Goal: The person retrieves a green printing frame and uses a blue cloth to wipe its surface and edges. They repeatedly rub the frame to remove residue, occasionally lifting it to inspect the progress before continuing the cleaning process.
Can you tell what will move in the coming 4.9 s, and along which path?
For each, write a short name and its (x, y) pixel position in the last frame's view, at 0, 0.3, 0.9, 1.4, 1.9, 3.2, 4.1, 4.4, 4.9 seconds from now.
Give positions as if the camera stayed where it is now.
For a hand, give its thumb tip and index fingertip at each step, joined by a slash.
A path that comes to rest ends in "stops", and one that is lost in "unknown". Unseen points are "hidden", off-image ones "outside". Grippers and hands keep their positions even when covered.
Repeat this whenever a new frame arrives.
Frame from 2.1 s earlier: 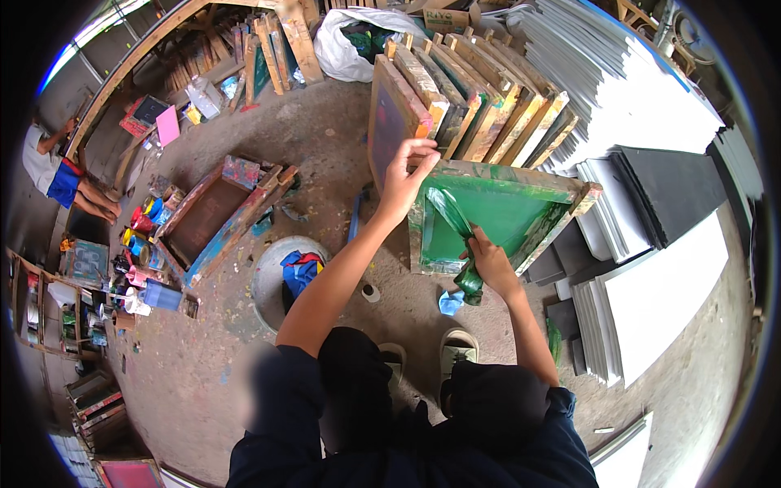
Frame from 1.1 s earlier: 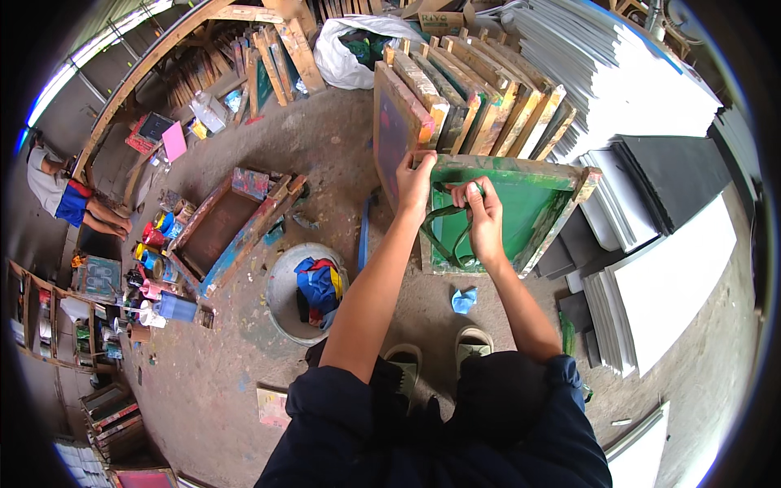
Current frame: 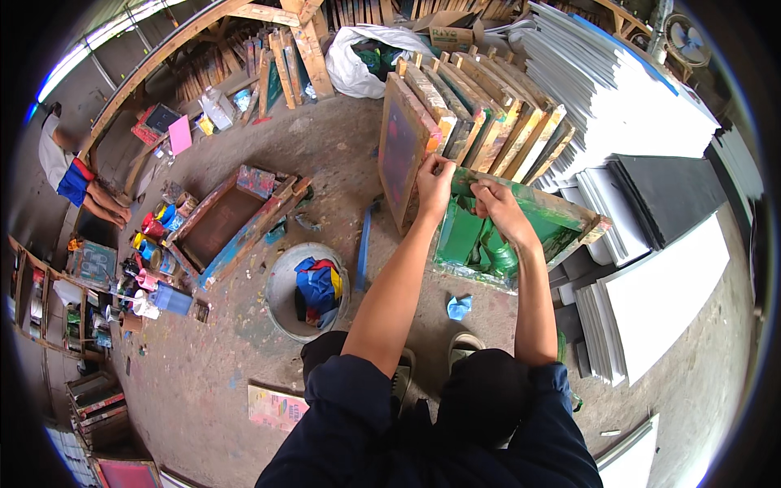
green wooden screen printing frame: (510, 232) (502, 223) (484, 217) (463, 214) (462, 217) (465, 213) (453, 215) (447, 210) (447, 210)
green ink-stained tape strip: (486, 244) (501, 293) (504, 258) (500, 258) (508, 274) (498, 267) (492, 245) (547, 259) (599, 316)
left hand: (451, 163)/(449, 168) (433, 157)/(433, 163) (419, 147)/(421, 155) (411, 144)/(407, 145) (414, 167)/(391, 161) (417, 160)/(396, 148) (407, 167)/(370, 146) (498, 250)/(489, 177) (577, 309)/(586, 296)
right hand: (472, 186)/(469, 198) (468, 228)/(472, 231) (505, 208)/(507, 216) (518, 214)/(507, 210) (522, 227)/(518, 224) (512, 218)/(506, 215) (511, 220)/(507, 216) (559, 262)/(553, 262) (620, 327)/(617, 316)

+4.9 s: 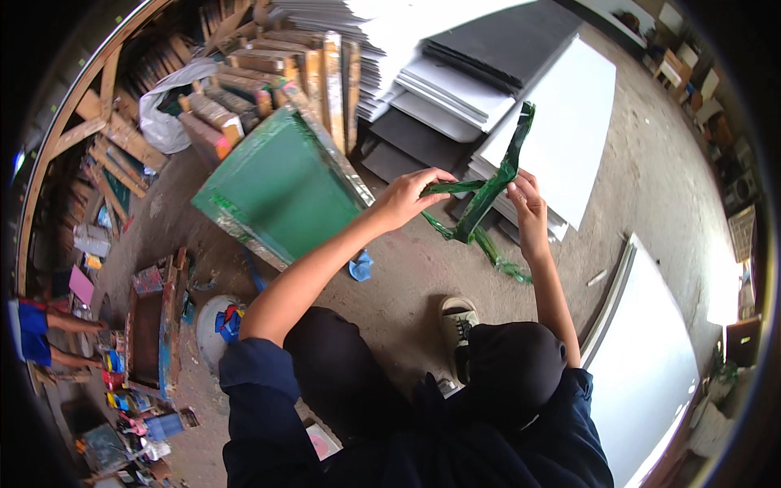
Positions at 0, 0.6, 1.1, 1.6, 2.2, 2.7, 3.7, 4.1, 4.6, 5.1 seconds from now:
green wooden screen printing frame: (281, 189) (281, 189) (281, 189) (281, 189) (295, 205) (314, 187) (320, 184) (319, 172) (336, 173) (332, 169)
green ink-stained tape strip: (491, 189) (519, 258) (499, 250) stops
left hand: (449, 200)/(451, 182) (502, 241)/(516, 222) (427, 251)/(440, 219) (199, 240)/(188, 234) (213, 199)/(212, 205) (242, 164)/(215, 168) (196, 169)/(185, 184) (208, 166)/(189, 180) (257, 177)/(223, 175) (252, 180)/(243, 175)
right hand: (512, 188)/(501, 178) (529, 290)/(525, 291) (527, 281)/(525, 280) (435, 233)/(427, 229) (374, 211)/(372, 193) (342, 141)/(357, 127) (326, 90)/(363, 64) (349, 107)/(373, 83) (386, 152)/(403, 131) (385, 149)/(401, 129)

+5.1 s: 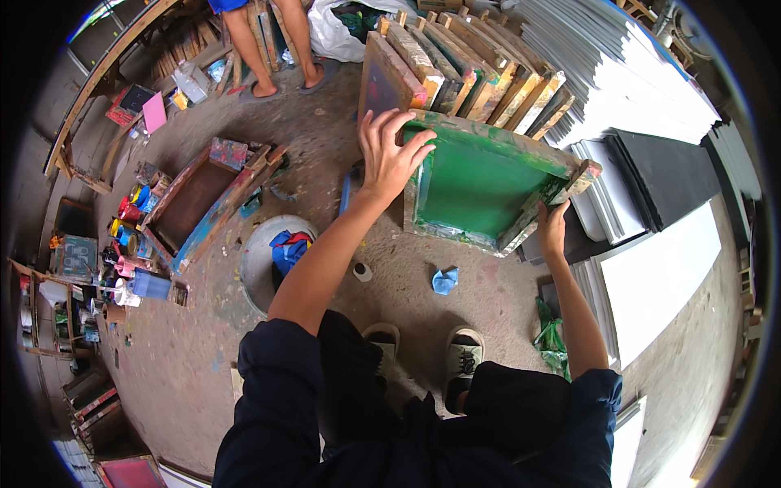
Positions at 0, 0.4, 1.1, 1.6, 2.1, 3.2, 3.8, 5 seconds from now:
left hand: (433, 148)/(432, 138) (434, 134)/(436, 130) (446, 133)/(440, 117) (457, 143)/(447, 128) (478, 128)/(454, 112) (559, 172)/(559, 164) (565, 172)/(563, 167) (427, 174)/(408, 168)
right hand: (541, 204)/(563, 196) (543, 205)/(564, 198) (544, 199)/(571, 191) (565, 171)/(595, 144) (566, 170)/(592, 142) (569, 176)/(592, 143) (567, 179)/(590, 147) (533, 206)/(554, 197)

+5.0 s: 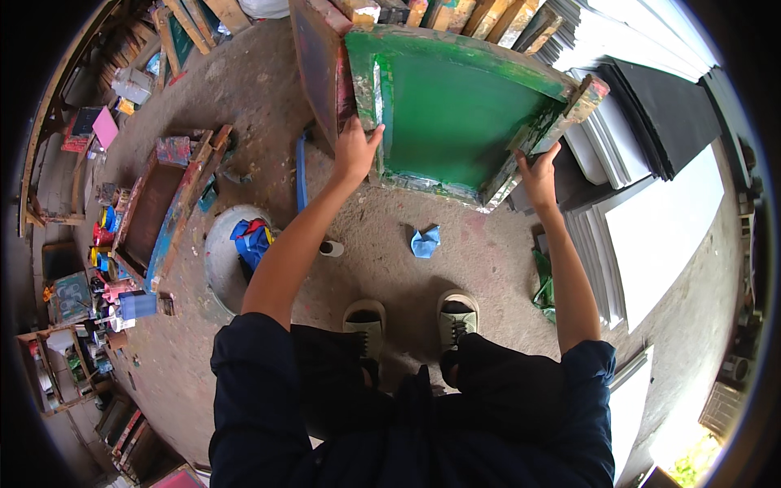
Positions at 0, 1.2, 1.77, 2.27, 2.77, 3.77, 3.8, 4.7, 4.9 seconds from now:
green wooden screen printing frame: (454, 120) (425, 140) (425, 140) (415, 144) (454, 119) (448, 114) (447, 113) (457, 117) (457, 117)
left hand: (383, 126)/(359, 123) (362, 161)/(340, 144) (372, 164)/(333, 135) (359, 178)/(325, 146) (376, 146)/(357, 112) (386, 133)/(354, 108) (386, 134)/(352, 108) (239, 323)/(228, 317) (242, 297)/(230, 290)
right hand: (519, 150)/(544, 138) (495, 144)/(514, 127) (500, 192)/(517, 163) (480, 169)/(496, 150) (508, 180)/(522, 170) (501, 175)/(526, 162) (499, 175)/(526, 160) (306, 263)/(282, 251) (307, 264)/(279, 264)

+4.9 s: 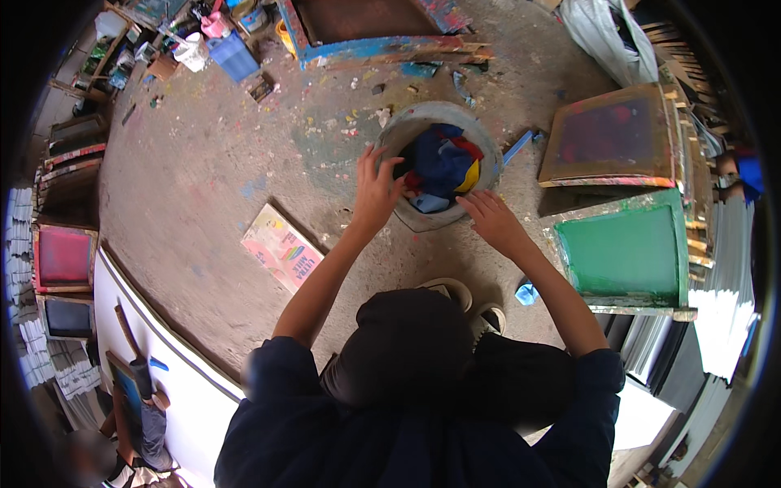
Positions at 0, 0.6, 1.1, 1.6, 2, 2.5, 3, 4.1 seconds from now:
light blue cloth: (430, 203) (449, 198) (480, 171) (536, 207) (600, 251) (533, 268) (531, 261) (553, 258)
small white bottle with black cap: (485, 225) (485, 225) (485, 225) (485, 225) (485, 225) (485, 225) (486, 229) (521, 269)
left hand: (398, 178)/(398, 162) (440, 209)/(430, 203) (461, 162)/(458, 166) (528, 193)/(528, 194) (588, 247)/(577, 238) (490, 246)/(494, 214) (486, 240)/(486, 223) (519, 285)/(529, 264)
right hand: (478, 221)/(465, 197) (494, 208)/(475, 185) (502, 187)/(500, 163) (544, 211)/(548, 190) (607, 258)/(611, 247) (540, 265)/(538, 259) (531, 274)/(531, 276) (532, 275)/(542, 276)

